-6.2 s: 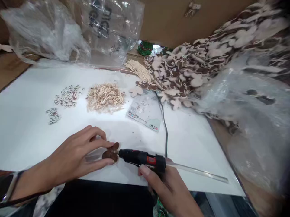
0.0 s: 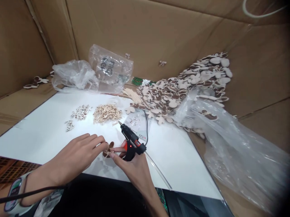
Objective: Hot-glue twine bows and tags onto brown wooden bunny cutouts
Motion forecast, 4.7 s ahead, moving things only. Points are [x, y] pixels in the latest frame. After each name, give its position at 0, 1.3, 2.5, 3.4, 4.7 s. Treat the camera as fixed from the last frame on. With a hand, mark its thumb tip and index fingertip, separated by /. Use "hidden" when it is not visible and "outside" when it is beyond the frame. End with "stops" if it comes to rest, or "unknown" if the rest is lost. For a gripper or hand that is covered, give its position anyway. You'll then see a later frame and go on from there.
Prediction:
black hot glue gun: [132, 139] [129, 133] [128, 133] [126, 133] [138, 150]
left hand: [93, 150]/[106, 153] [102, 144]/[108, 146] [106, 152]/[110, 148] [105, 155]/[109, 150] [110, 155]/[111, 149]
right hand: [110, 151]/[115, 151] [110, 144]/[116, 143] [111, 144]/[111, 145] [112, 146]/[114, 142] [135, 150]/[130, 166]

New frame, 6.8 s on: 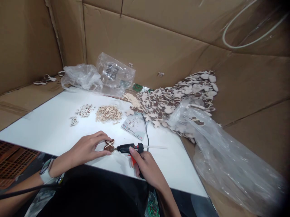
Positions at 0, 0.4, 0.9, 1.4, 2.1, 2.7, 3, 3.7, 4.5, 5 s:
black hot glue gun: [131, 148] [131, 149] [132, 149] [132, 149] [137, 147] [140, 147] [140, 146] [146, 145] [137, 149] [144, 141]
small white-and-brown tag: hidden hidden hidden hidden hidden hidden hidden [76, 119] [110, 141] [115, 142]
left hand: [110, 151]/[111, 141] [111, 151]/[111, 141] [111, 150]/[112, 141] [111, 151]/[111, 141] [109, 148]/[111, 139] [67, 118]/[69, 119] [68, 116]/[71, 116] [76, 118]/[73, 120] [112, 136]/[107, 142] [116, 138]/[111, 144]
right hand: [129, 145]/[134, 170] [129, 145]/[135, 170] [130, 145]/[135, 169] [130, 145]/[135, 168] [134, 145]/[138, 169] [136, 145]/[135, 162] [137, 146]/[134, 162] [138, 143]/[138, 162] [112, 140]/[112, 142] [116, 138]/[114, 145]

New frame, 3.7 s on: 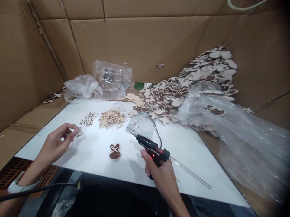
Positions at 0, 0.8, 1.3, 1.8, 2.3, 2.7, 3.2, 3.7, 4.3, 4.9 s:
black hot glue gun: [152, 148] [141, 154] [147, 144] [143, 142] [139, 139] [135, 139] [133, 140] [132, 139] [139, 139] [139, 139]
small white-and-brown tag: [79, 130] [110, 149] [116, 150] [117, 152] [120, 154] [118, 155] [117, 155] [117, 155] hidden hidden
left hand: [78, 130]/[76, 131] [110, 144]/[108, 150] [115, 145]/[113, 152] [113, 150]/[114, 154] [114, 157]/[117, 151] [115, 158]/[119, 152] [114, 157]/[118, 151] [114, 159]/[118, 150] [106, 156]/[118, 154] [108, 160]/[118, 155]
right hand: [142, 147]/[146, 167] [111, 148]/[113, 150] [115, 145]/[115, 152] unknown

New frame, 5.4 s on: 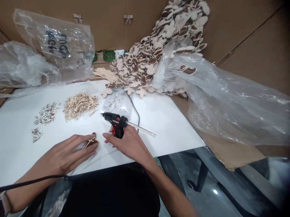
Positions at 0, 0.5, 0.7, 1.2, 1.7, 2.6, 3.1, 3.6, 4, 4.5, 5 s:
black hot glue gun: [116, 121] [113, 123] [107, 129] [107, 128] [107, 127] [115, 125] [113, 126] [118, 123] [118, 123] [114, 125] [108, 129]
cream twine bow: [91, 140] [91, 141] [91, 141] [91, 141] [92, 141] [91, 141] [90, 141] [91, 141] [92, 141] [90, 142] [93, 147]
left hand: [85, 152]/[97, 146] [86, 152]/[98, 146] [85, 152]/[97, 147] [86, 152]/[97, 146] [86, 152]/[97, 146] [87, 152]/[96, 146] [85, 152]/[97, 144] [85, 153]/[95, 147] [86, 151]/[92, 143] [90, 148]/[92, 134] [92, 149]/[95, 137]
right hand: [104, 134]/[110, 137] [103, 140]/[107, 135] [102, 143]/[103, 135] [100, 143]/[103, 134] [102, 142]/[103, 135] [109, 139]/[111, 136] [104, 140]/[111, 134] [109, 138]/[109, 132] [108, 139]/[109, 132] [106, 139]/[106, 136] [101, 148]/[102, 138]

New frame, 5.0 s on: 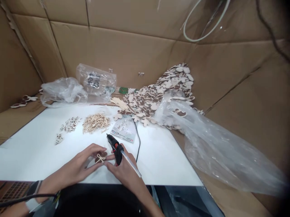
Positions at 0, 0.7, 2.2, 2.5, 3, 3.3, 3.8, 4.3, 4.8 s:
black hot glue gun: [116, 146] [119, 143] [119, 144] [119, 143] [120, 143] [124, 142] stops
brown wooden bunny cutout: [101, 158] [102, 157] [106, 155] [106, 155] [102, 155] [102, 155] [103, 157] [101, 157] [101, 159]
cream twine bow: [101, 159] [102, 157] [105, 155] [105, 155] [103, 155] [103, 155] [103, 157] [104, 159] [104, 161]
left hand: [100, 161]/[106, 150] [101, 158]/[103, 150] [105, 154]/[106, 149] [105, 155]/[107, 150] [103, 156]/[105, 149] [102, 156]/[103, 150] [103, 157]/[103, 152] stops
right hand: [106, 162]/[109, 153] [109, 161]/[111, 153] [104, 161]/[111, 153] [105, 159]/[111, 152] [102, 163]/[109, 150] [106, 156]/[112, 150] [106, 155]/[111, 154] [106, 157]/[110, 156] [106, 158]/[113, 152]

